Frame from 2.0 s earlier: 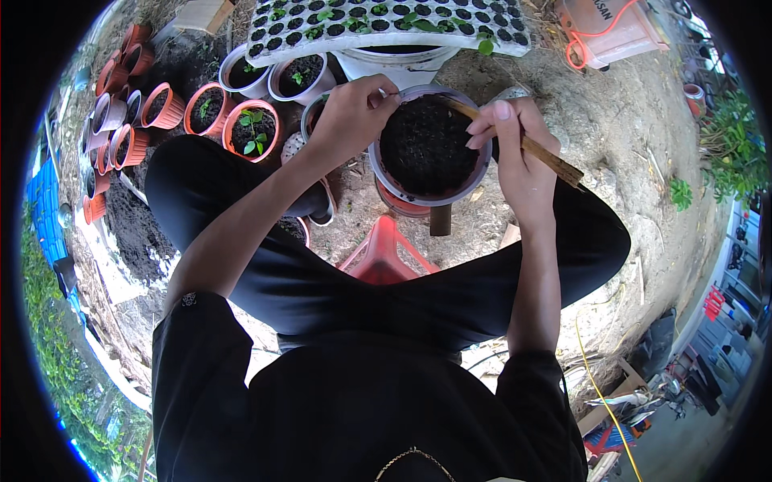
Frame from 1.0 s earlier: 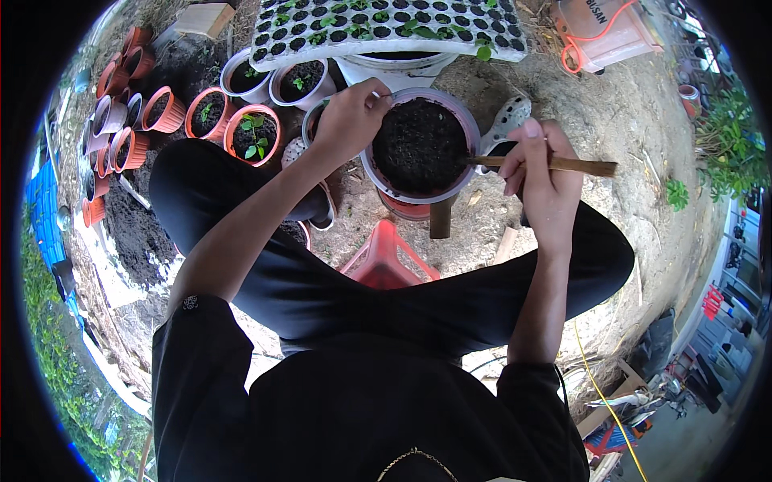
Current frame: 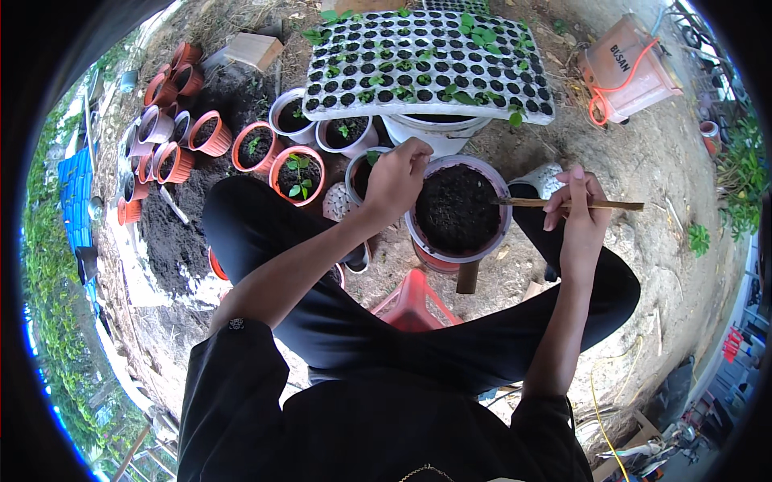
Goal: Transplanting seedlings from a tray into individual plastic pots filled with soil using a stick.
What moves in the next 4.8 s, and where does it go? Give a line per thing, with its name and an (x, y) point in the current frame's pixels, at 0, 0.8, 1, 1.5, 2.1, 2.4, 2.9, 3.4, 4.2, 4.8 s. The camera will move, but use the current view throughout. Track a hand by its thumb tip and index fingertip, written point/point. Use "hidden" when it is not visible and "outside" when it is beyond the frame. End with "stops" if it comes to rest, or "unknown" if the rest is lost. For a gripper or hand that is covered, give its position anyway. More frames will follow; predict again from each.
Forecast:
wooden stick: (569, 204) (577, 207) (578, 195) (588, 181) (526, 175) (515, 176) (508, 176) (510, 176) (535, 179) (531, 178)
small green seedling: hidden hidden hidden (398, 88) (451, 185) (453, 191) (460, 199) (461, 209) stops
left hand: (428, 156)/(427, 152) (398, 95)/(390, 83) (399, 91)/(396, 84) (394, 88)/(394, 81) (432, 185)/(430, 174) (436, 192)/(433, 182) (441, 199)/(441, 188) (443, 207)/(448, 198) unknown
right hand: (575, 167)/(558, 179) (590, 180)/(576, 179) (578, 182)/(575, 170) (579, 180)/(580, 170) (508, 187)/(516, 169) (492, 191)/(504, 174) (494, 185)/(506, 176) (496, 185)/(508, 176) (515, 185)/(529, 171) (510, 186)/(523, 172)

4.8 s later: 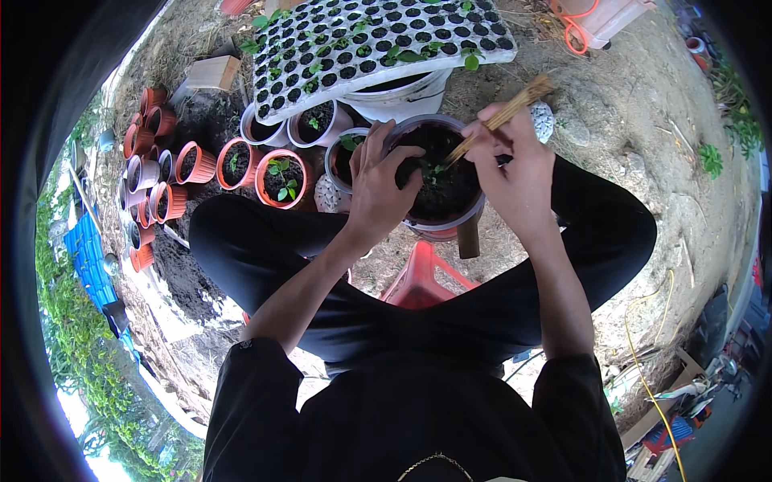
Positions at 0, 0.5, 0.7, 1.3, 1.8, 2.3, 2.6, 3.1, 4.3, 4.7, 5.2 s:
wooden stick: (497, 120) (526, 115) (538, 115) (528, 110) (527, 114) stops
small green seedling: hidden hidden hidden hidden (416, 50) (413, 50) (405, 150) (409, 170) (413, 174) stops
left hand: (417, 174)/(418, 157) (413, 168)/(414, 155) (411, 165)/(412, 149) (407, 127)/(404, 114) (413, 49)/(412, 38) (417, 53)/(408, 44) (404, 157)/(393, 144) (406, 181)/(397, 172) stops
right hand: (475, 135)/(485, 115) (502, 128)/(513, 109) (523, 121)/(531, 104) (518, 120)/(526, 107) (517, 128)/(528, 120) (514, 130)/(530, 127) (518, 130)/(530, 120) (516, 131)/(528, 116) (514, 128)/(528, 123) stops

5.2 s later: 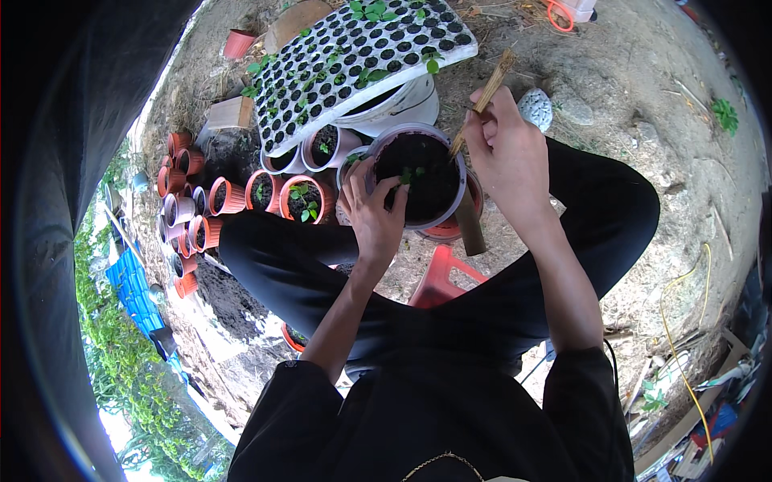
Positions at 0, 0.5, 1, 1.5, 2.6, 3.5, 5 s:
wooden stick: (480, 105) (481, 106) (481, 103) hidden (480, 104) (472, 120) (506, 96)
small green seedling: (405, 180) (402, 178) (414, 184) (418, 184) (422, 176) (416, 182) (416, 182)
left hand: (404, 189)/(394, 180) (401, 188)/(392, 181) (408, 191)/(403, 182) (413, 192)/(408, 182) (418, 188)/(411, 181) (376, 164)/(367, 157) (384, 174)/(377, 171)

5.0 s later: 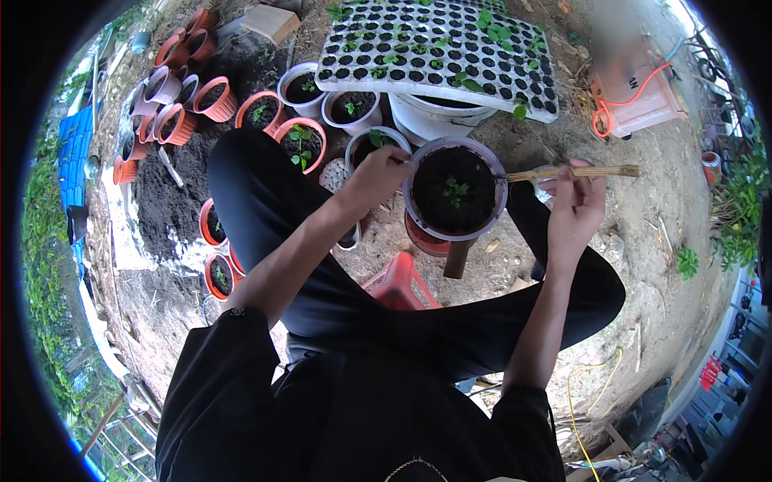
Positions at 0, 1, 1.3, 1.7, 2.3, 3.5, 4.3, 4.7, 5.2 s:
wooden stick: (567, 174) (567, 156) (557, 141) (570, 160) (577, 174) (750, 200) (611, 39) (660, 118) (645, 144)
lavender plastic pot with soil: (455, 189) (357, 66) (183, 72) (181, 156) (205, 172) (198, 165) stops
orange plastic pot with soil: (215, 99) (215, 99) (215, 99) (215, 99) (215, 99) (226, 87) (205, 42) (430, 47) (480, 191)
left hand: (414, 167)/(403, 160) (311, 81)/(320, 75) (178, 89)/(182, 86) (186, 166)/(188, 164) (210, 189)/(213, 189) (272, 75)/(285, 74) (185, 86)/(197, 78) (323, 83)/(341, 88) (420, 192)/(422, 192)
right hand: (562, 171)/(570, 161) (591, 149)/(581, 140) (582, 145)/(572, 137) (590, 161)/(584, 156) (591, 178)/(585, 171) (729, 186)/(727, 181) (610, 36)/(612, 34) (662, 115)/(680, 111) (626, 139)/(651, 133)

